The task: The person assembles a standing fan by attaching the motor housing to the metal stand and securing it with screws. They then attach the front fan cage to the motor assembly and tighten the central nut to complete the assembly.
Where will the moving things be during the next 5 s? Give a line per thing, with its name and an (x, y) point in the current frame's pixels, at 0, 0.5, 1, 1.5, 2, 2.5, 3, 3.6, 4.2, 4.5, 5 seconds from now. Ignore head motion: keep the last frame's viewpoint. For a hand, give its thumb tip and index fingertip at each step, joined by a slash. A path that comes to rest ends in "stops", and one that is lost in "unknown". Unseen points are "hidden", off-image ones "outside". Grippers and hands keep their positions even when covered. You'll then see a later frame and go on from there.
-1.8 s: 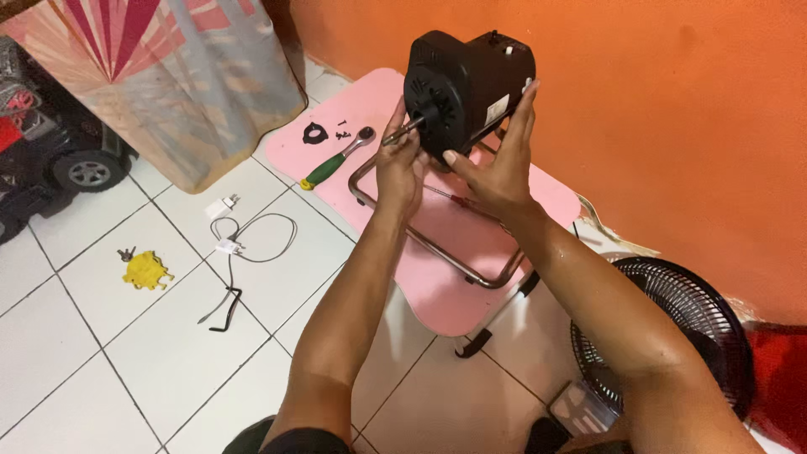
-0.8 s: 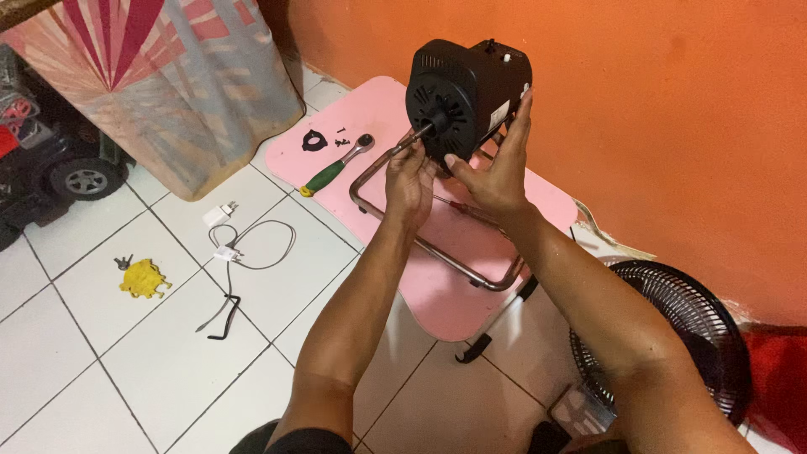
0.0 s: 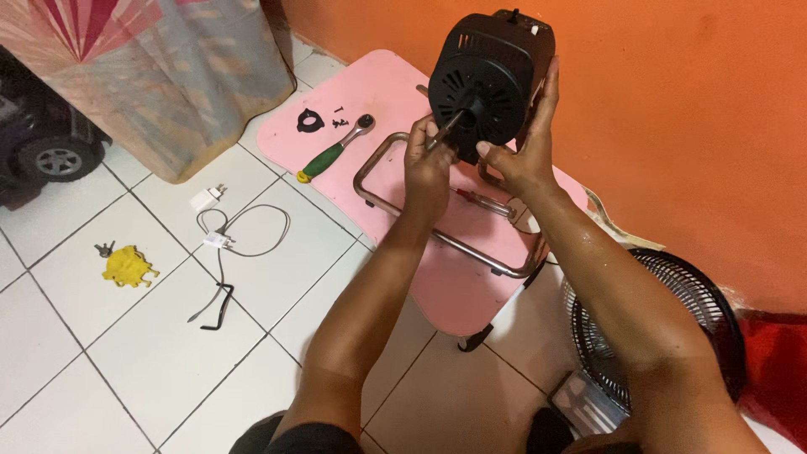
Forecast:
black fan motor with metal stand: (490, 83) (492, 86) (493, 84) (488, 82) (487, 83) (487, 70) (466, 62) (467, 59) (457, 60) stops
left hand: (452, 145)/(447, 123) (451, 128)/(438, 85) (459, 118)/(423, 71) (481, 133)/(416, 71) (477, 135)/(417, 73) (479, 116)/(425, 58) (476, 78)/(415, 32) (468, 77)/(409, 42) (431, 61)/(420, 45) (423, 62)/(423, 50) (424, 67)/(427, 53)
right hand: (480, 149)/(558, 67) (501, 146)/(558, 71) (504, 141)/(559, 71) (494, 153)/(557, 68) (482, 158)/(561, 69) (492, 139)/(562, 55) (499, 106)/(531, 51) (491, 107)/(528, 62) (463, 94)/(500, 50) (457, 96)/(510, 47) (457, 100)/(516, 46)

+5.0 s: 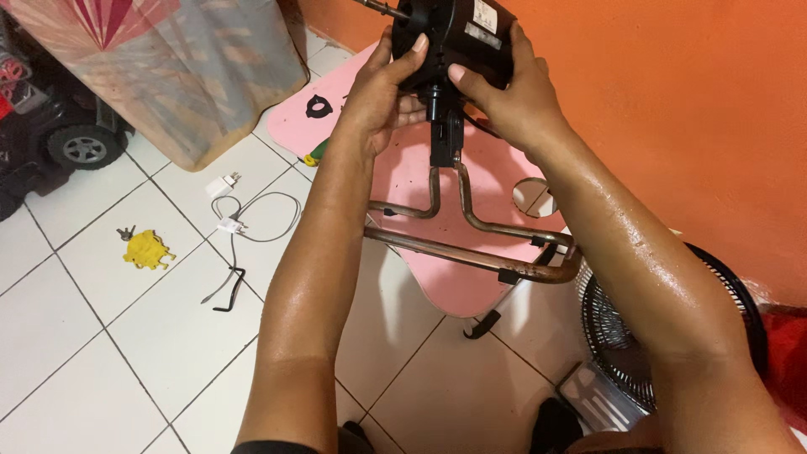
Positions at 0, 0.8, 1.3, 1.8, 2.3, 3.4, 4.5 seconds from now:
black fan motor with metal stand: (454, 38) (460, 40) (466, 46) (478, 53) (478, 62) (484, 76) (495, 78)
red-collared screwdriver: hidden hidden hidden hidden hidden (507, 133) outside
left hand: (421, 41)/(426, 29) (434, 53)/(418, 25) (458, 85)/(400, 26) (479, 115)/(406, 32) (474, 128)/(405, 44) (465, 135)/(442, 83) (465, 71)/(482, 35)
right hand: (456, 76)/(517, 22) (469, 79)/(515, 32) (465, 102)/(533, 27) (474, 127)/(551, 44) (487, 127)/(564, 47) (510, 159)/(515, 146) (556, 72)/(584, 4)

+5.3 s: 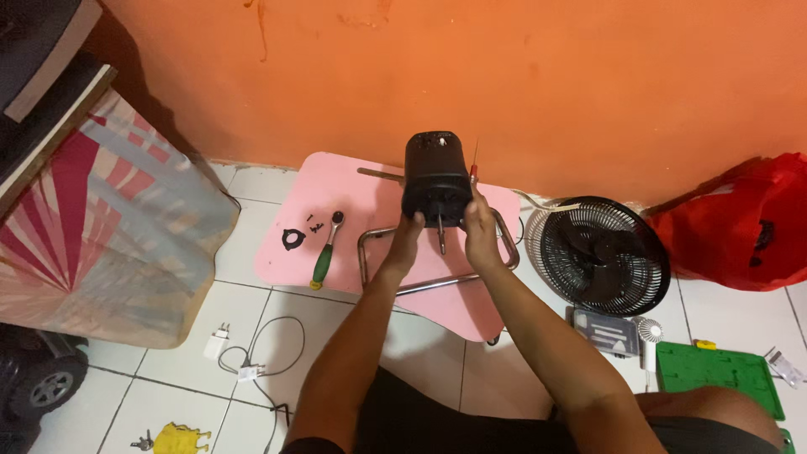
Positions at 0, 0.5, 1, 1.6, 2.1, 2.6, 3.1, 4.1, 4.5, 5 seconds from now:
black fan motor with metal stand: (436, 180) (416, 170) (391, 222) (396, 212) (403, 214) (402, 216) (401, 216) (402, 220) (402, 212) (405, 214)
red-collared screwdriver: (474, 177) (446, 153) (412, 199) (432, 186) (443, 212) hidden hidden hidden hidden (413, 159)
left hand: (419, 212)/(418, 190) (419, 189)/(428, 201) (415, 223)/(437, 228) (400, 226)/(352, 207) (405, 227)/(371, 202) (405, 230)/(373, 202) (407, 230)/(371, 204) (405, 232)/(372, 208) (406, 227)/(370, 200) (369, 225)/(353, 203)
right hand: (474, 205)/(464, 182) (452, 158)/(443, 181) (415, 204)/(414, 209) (427, 210)/(427, 195) (434, 248)/(439, 221) (451, 255)/(442, 231) (449, 254)/(436, 228) (449, 255)/(440, 235) (447, 249)/(432, 212) (423, 184)/(416, 167)

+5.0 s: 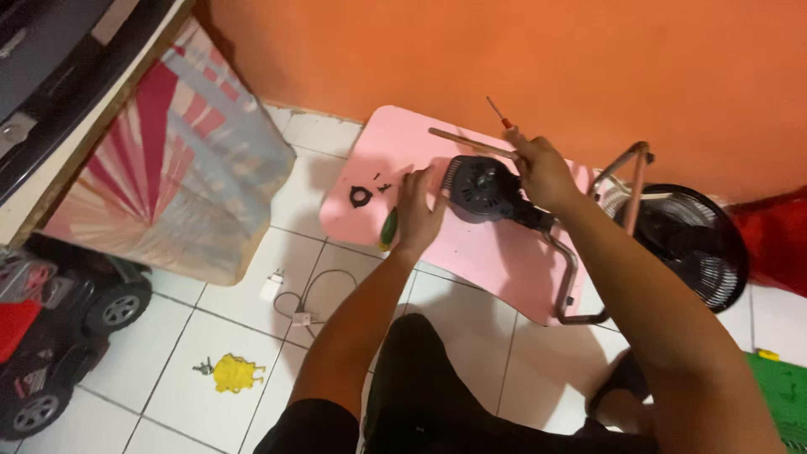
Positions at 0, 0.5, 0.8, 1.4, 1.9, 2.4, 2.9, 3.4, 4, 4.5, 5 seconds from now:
red-collared screwdriver: (511, 129) (480, 122) (471, 118) (514, 119) (503, 124) (516, 117) (504, 130) (488, 138) (481, 149) stops
small black screw: hidden hidden hidden hidden hidden (467, 159) (472, 174) (474, 176) hidden hidden hidden
left hand: (444, 196)/(432, 169) (378, 194)/(382, 185) (386, 190)/(379, 192) (379, 194)/(379, 196) (395, 176)/(392, 175) (466, 167)/(465, 161) (471, 179)/(467, 168) (469, 178)/(473, 163) (467, 180)/(471, 168) (474, 175)/(471, 170) (478, 176)/(475, 167)
right hand: (517, 159)/(512, 138) (487, 135)/(498, 125) (483, 139)/(487, 129) (519, 120)/(531, 122) (503, 119)/(510, 115) (524, 106)/(535, 89) (503, 122)/(509, 105) (485, 139)/(487, 119) (475, 154)/(481, 136) (474, 145)/(485, 125) (476, 153)/(479, 130)

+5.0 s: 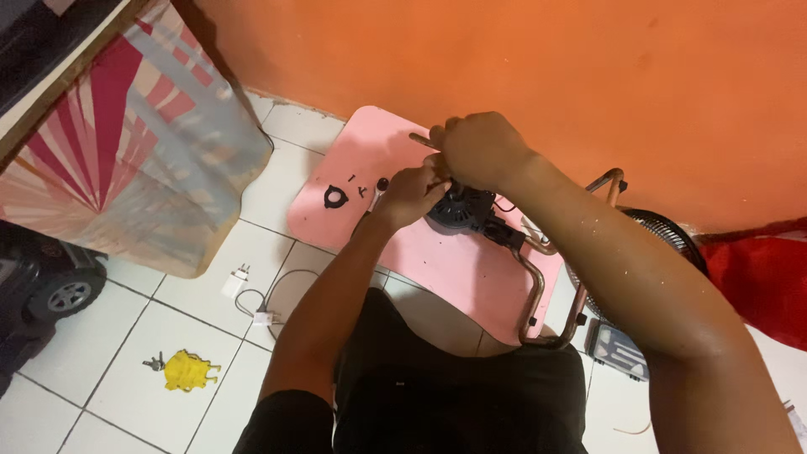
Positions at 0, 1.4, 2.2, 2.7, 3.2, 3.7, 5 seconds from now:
right hand: (440, 166)/(445, 142) (444, 164)/(457, 146) (443, 162)/(454, 144) (448, 162)/(456, 144) (445, 162)/(463, 145) (448, 160)/(453, 142) (450, 157)/(471, 139)

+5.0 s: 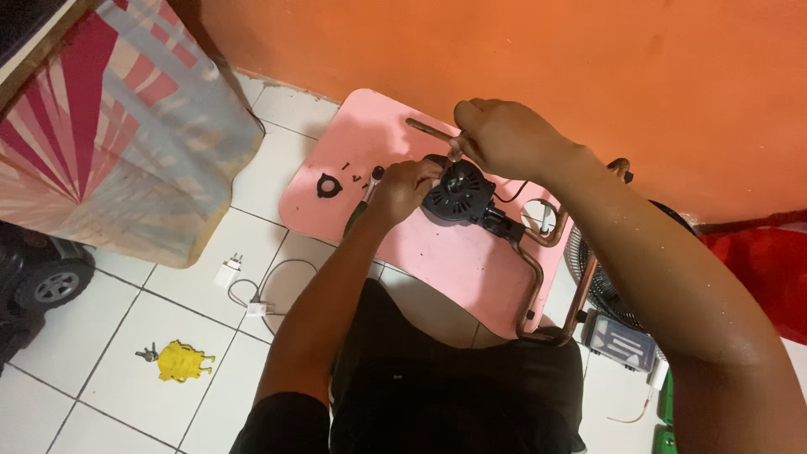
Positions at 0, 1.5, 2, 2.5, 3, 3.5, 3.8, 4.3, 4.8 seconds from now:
red-collared screwdriver: (455, 149) (450, 154) (446, 154) (443, 156) (441, 144) (436, 132) stops
left hand: (432, 183)/(438, 172) (434, 179)/(440, 172) (443, 174)/(446, 168) (444, 173)/(444, 168) (455, 158)/(452, 145) (461, 159)/(442, 127) (459, 159)/(435, 116) (461, 155)/(435, 110) (461, 158)/(432, 102)
right hand: (452, 147)/(475, 128) (448, 153)/(465, 135) (442, 161)/(456, 130) (448, 163)/(446, 132) (450, 157)/(449, 125) (442, 148)/(453, 131) (441, 149)/(440, 125) (443, 149)/(444, 124) (449, 152)/(458, 133)

